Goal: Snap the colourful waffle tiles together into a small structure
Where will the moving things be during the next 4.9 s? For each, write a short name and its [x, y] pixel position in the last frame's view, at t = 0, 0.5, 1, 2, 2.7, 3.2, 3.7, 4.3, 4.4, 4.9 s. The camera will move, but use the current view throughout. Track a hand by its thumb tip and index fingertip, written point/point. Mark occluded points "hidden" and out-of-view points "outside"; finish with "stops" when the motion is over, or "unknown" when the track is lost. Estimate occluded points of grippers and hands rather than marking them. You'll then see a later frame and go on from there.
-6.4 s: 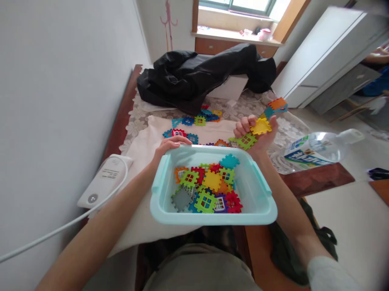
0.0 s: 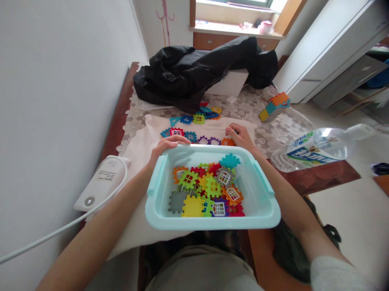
green and teal waffle tiles: [232, 132] [230, 132] [223, 146] [201, 193] stops
pair of purple window tiles: [208, 141] [208, 141] [208, 141] [210, 142] [211, 142] [228, 126] [223, 178] stops
right hand: [225, 128]/[229, 137] [234, 139]/[229, 130] unknown

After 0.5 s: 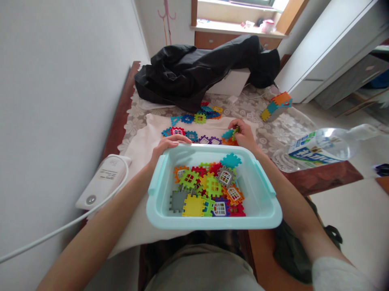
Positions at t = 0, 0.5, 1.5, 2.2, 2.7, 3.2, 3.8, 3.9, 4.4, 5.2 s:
green and teal waffle tiles: [231, 133] [224, 146] [201, 193] stops
pair of purple window tiles: [210, 141] [210, 141] [210, 142] [212, 142] [228, 126] [224, 178] stops
orange waffle tiles: [229, 142] [229, 142] [229, 142] [229, 142] [229, 142] [229, 142] [231, 138] [231, 140] [231, 138] [230, 186]

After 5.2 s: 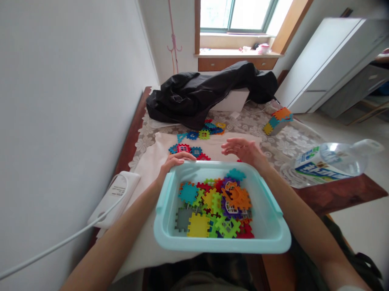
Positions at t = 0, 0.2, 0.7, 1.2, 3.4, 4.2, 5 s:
light blue plastic tub: [220, 205] [221, 206] [220, 210] [219, 215] [215, 189] [209, 174] [210, 176]
left hand: [184, 162]/[194, 161] [185, 162]/[192, 162] [186, 165]/[194, 165] [185, 166]/[194, 164] [181, 165]/[187, 167] stops
right hand: [250, 144]/[224, 144] [231, 158]/[218, 158] [220, 172]/[220, 173] unknown

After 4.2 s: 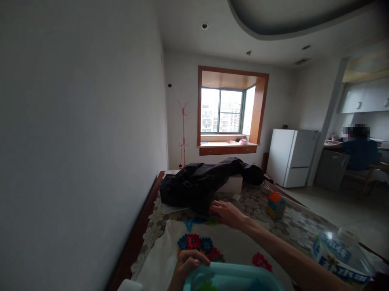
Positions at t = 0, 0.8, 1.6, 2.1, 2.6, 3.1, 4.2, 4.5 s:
light blue plastic tub: [231, 279] [232, 282] [233, 282] [233, 283] [233, 285] [236, 285] outside outside
lime green window tile: hidden [214, 218] [209, 240] stops
blue square and triangle tiles: [194, 221] [194, 221] [194, 221] [194, 221] [194, 221] [195, 221] outside outside
right hand: [217, 216]/[209, 213] [213, 225]/[211, 216] [205, 218]/[206, 216] [210, 218]/[208, 211] [211, 216]/[211, 211] [197, 230]/[194, 214] [233, 237]/[224, 239] [227, 238]/[223, 225]

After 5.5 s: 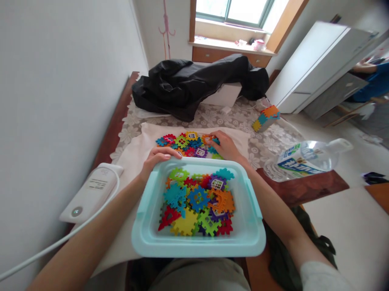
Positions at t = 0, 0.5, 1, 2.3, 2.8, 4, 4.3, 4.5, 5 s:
teal tile and orange window tile: [210, 141] [215, 142] [222, 133] [193, 213] stops
orange window tile and teal tile: hidden hidden [210, 144] [214, 149] [213, 147] [202, 226] stops
blue and grey window tiles: hidden hidden [195, 144] [195, 144] [195, 144] [200, 146] [203, 147] [205, 148] [209, 149]
right hand: [208, 142]/[207, 138] [214, 137]/[215, 133] [227, 130]/[228, 128] [214, 155]/[212, 150] [213, 151]/[213, 147] [202, 153]/[202, 149] [202, 155]/[203, 150] [206, 153]/[203, 148] [206, 152]/[206, 150]

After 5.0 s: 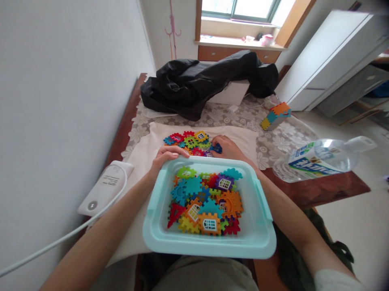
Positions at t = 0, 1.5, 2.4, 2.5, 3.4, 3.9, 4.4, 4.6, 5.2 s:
blue and grey window tiles: [216, 148] [231, 134] [213, 195] stops
yellow and purple window tiles: [203, 144] [203, 144] [210, 146] [210, 146] [211, 149] [212, 149] [215, 148] [220, 144] [223, 147]
right hand: [213, 151]/[213, 149] [232, 140]/[228, 124] [208, 150]/[208, 144] [208, 150]/[208, 144] [210, 154]/[209, 151] [212, 154]/[211, 152] [211, 152]/[212, 147] [216, 147]/[216, 144] [227, 153]/[225, 148]

